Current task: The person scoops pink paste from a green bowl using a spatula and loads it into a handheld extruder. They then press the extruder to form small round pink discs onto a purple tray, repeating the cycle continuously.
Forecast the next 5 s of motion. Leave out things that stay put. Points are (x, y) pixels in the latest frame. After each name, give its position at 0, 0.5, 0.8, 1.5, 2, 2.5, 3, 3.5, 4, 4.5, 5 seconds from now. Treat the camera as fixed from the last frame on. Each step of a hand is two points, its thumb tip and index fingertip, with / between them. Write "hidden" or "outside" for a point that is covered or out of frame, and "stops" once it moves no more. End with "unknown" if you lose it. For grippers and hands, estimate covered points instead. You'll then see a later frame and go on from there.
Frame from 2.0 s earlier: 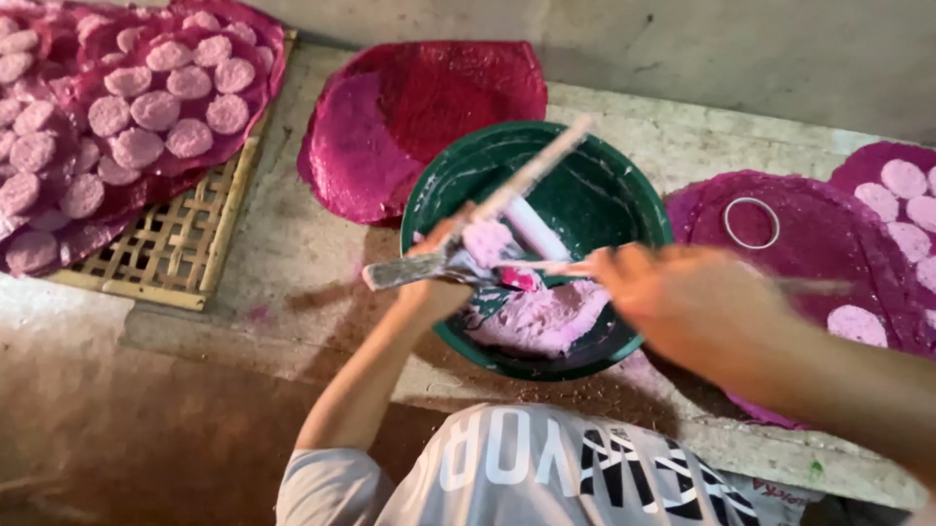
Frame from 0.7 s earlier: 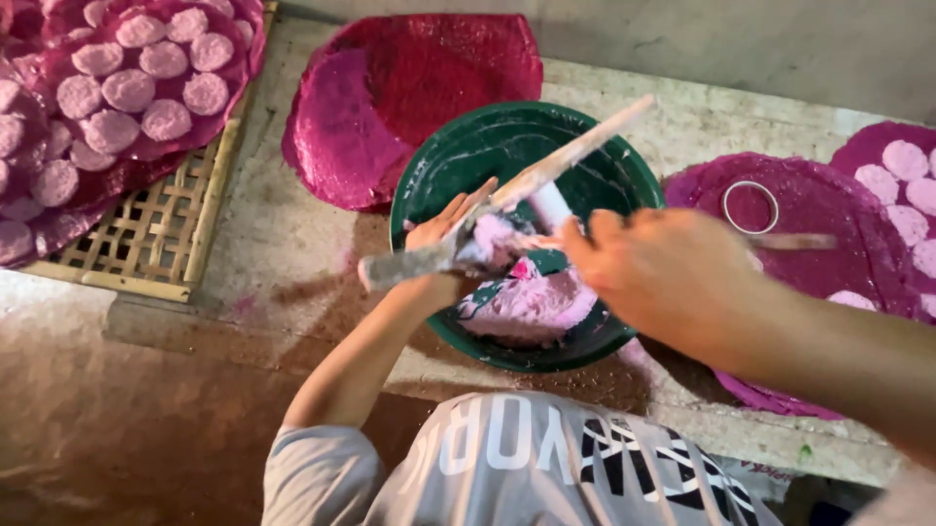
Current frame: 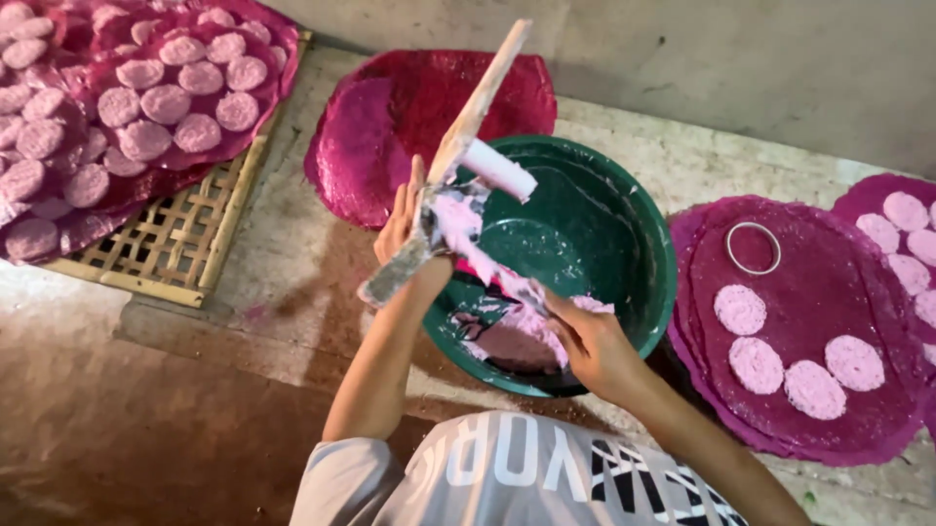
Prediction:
wooden-handled extruder with brass barrel: (443, 212) (452, 189) (427, 178) (461, 208) (491, 206) (431, 175) (586, 307) (565, 407) (578, 368) outside outside
wooden-handled spatula: (529, 295) (523, 285) (526, 291) (605, 198) (566, 222) (537, 228) (589, 292) stops
round purple tray: (797, 324) (797, 324) (797, 324) (797, 324) (797, 324) (797, 324) (797, 324) (797, 324) (797, 324) (797, 324) (768, 293)
left hand: (461, 216)/(431, 165) (459, 190)/(421, 151) (447, 213)/(435, 188) (474, 272)/(472, 223) (518, 260)/(515, 235) (460, 225)/(454, 204) (535, 358)/(579, 328) (556, 404)/(557, 372) (538, 375)/(559, 346) (719, 301)/(725, 264) (647, 275)/(622, 248)
right hand: (558, 319)/(547, 285) (552, 308)/(545, 274) (573, 303)/(562, 269) (638, 229)/(629, 197) (574, 239)/(574, 224) (562, 254)/(553, 220) (718, 266)/(622, 202) (626, 456)/(631, 436) (687, 475)/(617, 382) (883, 481)/(917, 421) outside

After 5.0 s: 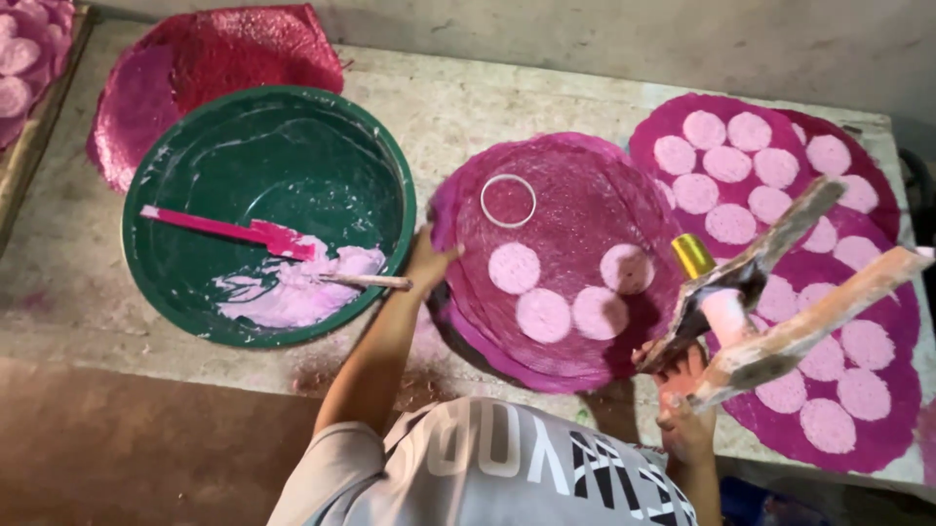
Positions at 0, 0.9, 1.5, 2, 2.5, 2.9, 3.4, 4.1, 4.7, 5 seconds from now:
wooden-handled extruder with brass barrel: (724, 304) (689, 318) (687, 315) (681, 305) (640, 298) (521, 311) (509, 264) (513, 258) (500, 261) (507, 246)
white ring mold: (507, 200) (507, 200) (507, 200) (486, 259) (496, 266) (479, 282) stops
round purple tray: (559, 259) (551, 244) (548, 247) (519, 235) stops
left hand: (462, 250)/(441, 224) (464, 318)/(448, 285) (461, 316)/(471, 301) (498, 307)/(471, 234) (507, 297)/(482, 219) (434, 206)/(488, 179) (408, 176)/(431, 163) (426, 179)/(437, 174) (414, 177)/(433, 175) (423, 164)/(442, 162)
right hand: (664, 399)/(674, 337) (626, 403)/(652, 337) (623, 400)/(648, 338) (621, 394)/(641, 333) (613, 386)/(617, 332) (596, 336)/(553, 367) (589, 265)/(576, 316) (563, 263)/(577, 315) (559, 272)/(558, 325) (562, 261)/(568, 309)

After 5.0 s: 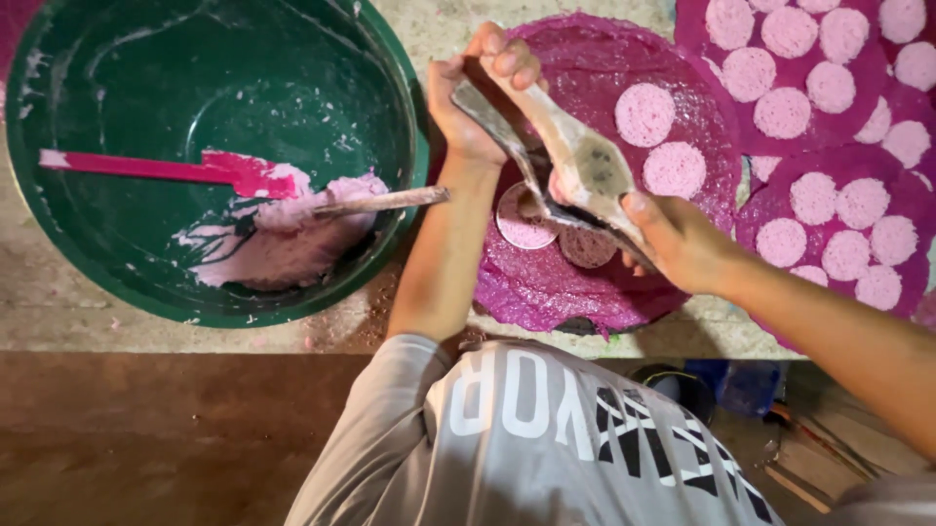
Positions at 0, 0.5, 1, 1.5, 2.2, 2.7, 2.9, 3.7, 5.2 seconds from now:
wooden-handled extruder with brass barrel: (573, 178) (572, 183) (781, 224) (833, 282) (661, 162) (633, 152) (639, 133) (628, 122) (783, 262)
white ring mold: (528, 216) (528, 216) (549, 196) (622, 153) (594, 172) (594, 172) (594, 172) (594, 172) (616, 176)
left hand: (461, 64)/(491, 61) (469, 81)/(512, 58) (546, 238)/(545, 129) (608, 192)/(625, 85) (547, 8)/(598, 40) (520, 38)/(544, 62) (533, 15)/(553, 44) (531, 6)/(548, 35) (614, 213)/(607, 116)
right hand: (641, 195)/(630, 245) (645, 224)/(597, 241) (825, 301)/(731, 251) (854, 367)/(777, 298) (727, 175)/(694, 234) (691, 157)/(685, 213) (697, 144)/(701, 188) (685, 142)/(684, 189) (795, 313)/(728, 286)

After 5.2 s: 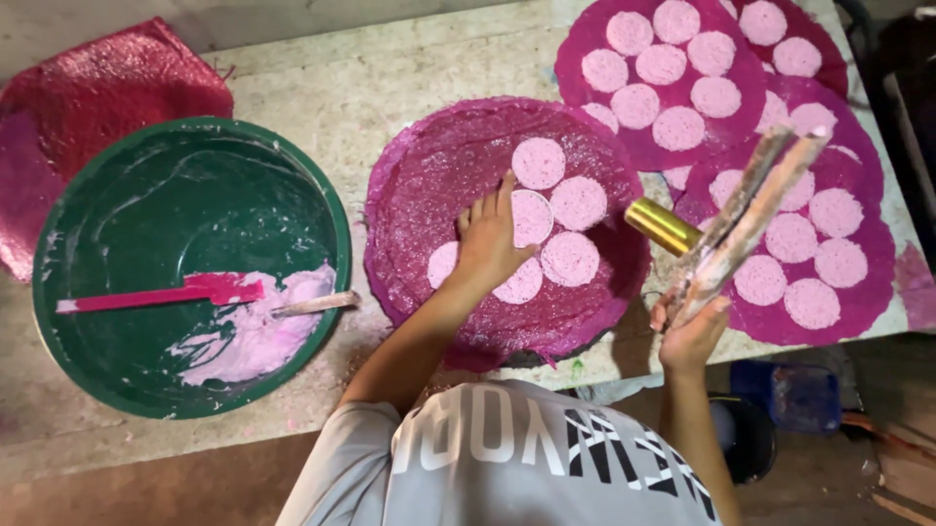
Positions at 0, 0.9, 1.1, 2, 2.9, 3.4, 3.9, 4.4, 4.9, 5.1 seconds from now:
wooden-handled extruder with brass barrel: (709, 256) (535, 275) (499, 290) (161, 525) (228, 383) (195, 372) (196, 379) (173, 389) (18, 379) (68, 387)
wooden-handled spatula: (312, 305) (312, 305) (312, 305) (312, 305) (249, 321) outside outside outside (225, 337) (228, 338)
white ring mold: (526, 218) (448, 209) stops
left hand: (540, 249)/(503, 171) (527, 354)/(546, 300) (485, 370)/(494, 329) outside/(210, 496) (213, 416)/(240, 400) (200, 441)/(213, 397) (198, 441)/(213, 396) (182, 449)/(192, 405) (77, 376)/(59, 366) (97, 359)/(74, 345)
right hand: (731, 302)/(673, 290) (556, 301)/(547, 369) (532, 310)/(517, 379) outside/(211, 475) (244, 307)/(237, 302) (212, 412)/(196, 421) (210, 406)/(206, 419) (213, 399)/(163, 436) (294, 329)/(293, 313) (294, 318)/(304, 315)

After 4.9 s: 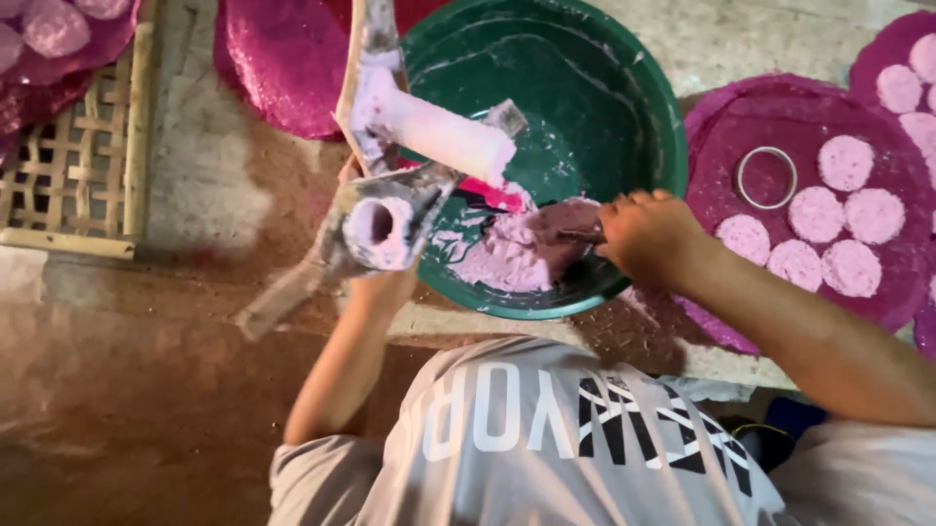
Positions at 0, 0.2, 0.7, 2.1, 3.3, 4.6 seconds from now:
wooden-handled extruder with brass barrel: (383, 205) (414, 228) (432, 238) (419, 138) (478, 199) (385, 148)
wooden-handled spatula: (588, 234) (579, 236) (584, 235) (593, 193) (616, 213) (560, 183)
left hand: (425, 221)/(420, 206) (443, 211)/(434, 190) (463, 226)/(445, 188) (446, 150)/(426, 129) (504, 210)/(499, 144) (425, 149)/(385, 95)
right hand: (609, 247)/(614, 231) (611, 236)/(612, 237) (615, 263)/(591, 238) (655, 245)/(632, 195) (575, 236)/(552, 201) (625, 239)/(590, 161)

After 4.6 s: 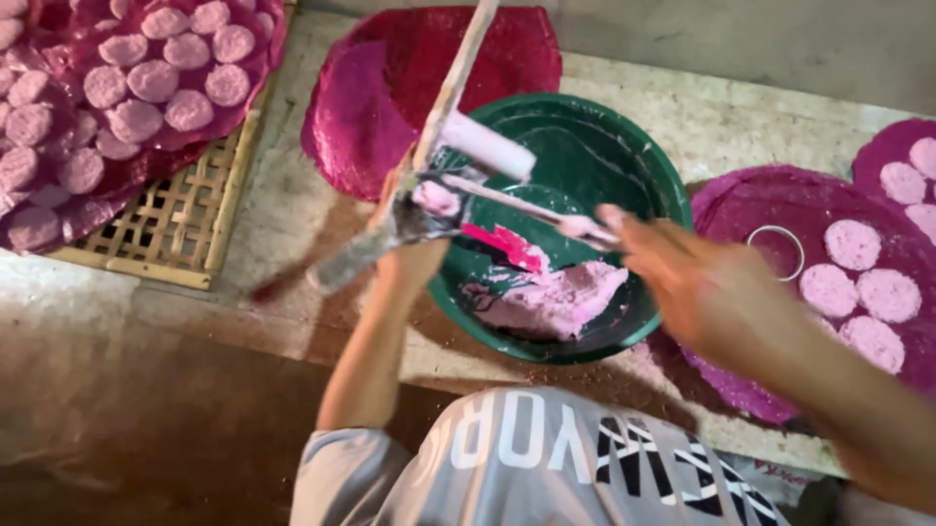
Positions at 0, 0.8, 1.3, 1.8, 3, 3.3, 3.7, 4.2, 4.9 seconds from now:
wooden-handled extruder with brass barrel: (430, 193) (425, 163) (448, 201) (622, 313) outside outside outside outside outside
wooden-handled spatula: (578, 226) (542, 242) (596, 298) hidden (579, 242) stops
white ring mold: (775, 253) (775, 253) (775, 253) (775, 253) (775, 253) (775, 253) (775, 253) (775, 253) (775, 276)
round purple tray: (812, 292) (812, 292) (812, 292) (812, 292) (748, 261) (774, 279) (763, 268) (789, 262) (804, 246)
left hand: (462, 194)/(433, 151) (457, 192)/(440, 165) (465, 256)/(465, 226) (569, 351)/(601, 313) (659, 189)/(639, 171) (668, 279)/(650, 258) (691, 365)/(685, 356) (705, 352)/(690, 326) (787, 295)/(763, 225)
right hand: (630, 262)/(598, 198) (560, 279)/(553, 245) (616, 306)/(613, 265) (763, 322)/(819, 231) outside outside outside outside/(931, 370) outside/(906, 360)

